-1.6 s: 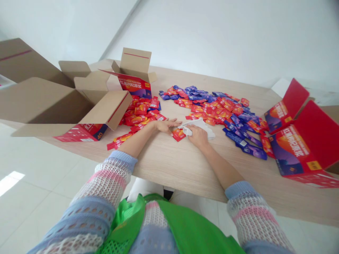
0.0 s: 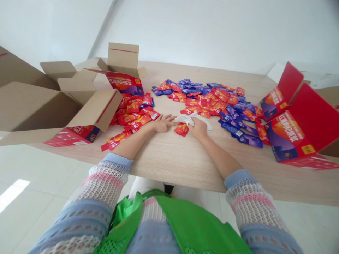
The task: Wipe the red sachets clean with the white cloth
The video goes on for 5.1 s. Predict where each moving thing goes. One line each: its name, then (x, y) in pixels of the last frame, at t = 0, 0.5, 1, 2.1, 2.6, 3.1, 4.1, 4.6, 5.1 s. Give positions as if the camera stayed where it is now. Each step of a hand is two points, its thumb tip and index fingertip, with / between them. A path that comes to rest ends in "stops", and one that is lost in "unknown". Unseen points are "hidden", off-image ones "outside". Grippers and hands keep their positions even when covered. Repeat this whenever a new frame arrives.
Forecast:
white cloth: (194, 121) (196, 120) (198, 123) (196, 126) (195, 125) (183, 124) (182, 123) (192, 120) (179, 126)
red sachet: (117, 140) (117, 140) (117, 140) (125, 128) hidden hidden hidden hidden hidden
left hand: (167, 130)/(180, 123) (183, 134)/(181, 121) (180, 139)/(177, 130) (120, 143)/(125, 131) (138, 134)/(140, 132) (181, 140)/(182, 140) (173, 140)/(174, 136) (174, 138)/(175, 135) (175, 140)/(176, 137)
right hand: (189, 124)/(188, 120) (186, 126)/(186, 117) (186, 127)/(183, 117) (183, 128)/(183, 120) (183, 128)/(183, 119) (184, 132)/(178, 128) (182, 132)/(176, 125) (183, 127)/(182, 118) (182, 135)/(174, 128)

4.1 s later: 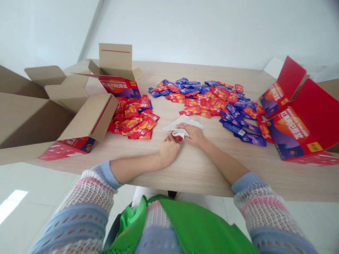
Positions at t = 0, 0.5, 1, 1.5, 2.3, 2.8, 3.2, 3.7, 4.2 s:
white cloth: (183, 126) (192, 121) (180, 129) (189, 120) (184, 124) (193, 121) (182, 126) (193, 122) (180, 126)
red sachet: (178, 137) (178, 131) (178, 132) (179, 132) (179, 130) (179, 129) (179, 129) (179, 129) hidden
right hand: (183, 135)/(177, 128) (184, 129)/(182, 120) (183, 138)/(175, 132) (183, 128)/(181, 120) (182, 135)/(175, 125) (190, 124)/(187, 118) (182, 137)/(174, 128) (187, 126)/(185, 119) (181, 135)/(173, 126)

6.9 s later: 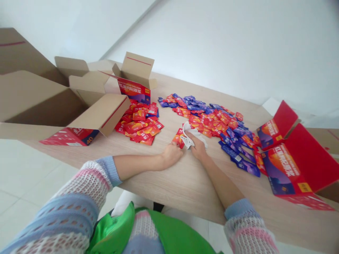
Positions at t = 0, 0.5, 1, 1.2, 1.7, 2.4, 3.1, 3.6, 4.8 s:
white cloth: (193, 137) (196, 138) (192, 137) (186, 140) (192, 141) (195, 146) (197, 144) (196, 148) (195, 146)
left hand: (177, 152)/(176, 154) (176, 153)/(175, 155) (176, 152)/(175, 154) (177, 149)/(178, 149) (176, 142)/(177, 143) (175, 141)/(178, 142) (174, 139)/(180, 139) (177, 139)/(181, 138) (178, 149)/(178, 151)
right hand: (190, 145)/(185, 133) (188, 144)/(186, 133) (192, 146)/(191, 132) (184, 150)/(178, 138) (182, 146)/(182, 135) (185, 151)/(186, 139) (187, 150)/(186, 139) (189, 147)/(191, 138) (185, 156)/(181, 141)

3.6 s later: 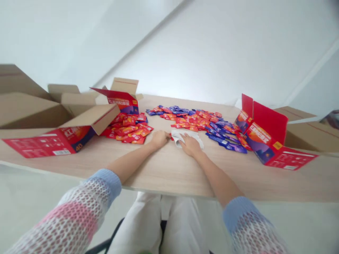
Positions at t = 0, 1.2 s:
left hand: (167, 136)/(172, 134) (170, 143)/(170, 146)
right hand: (180, 139)/(180, 132) (178, 148)/(171, 135)

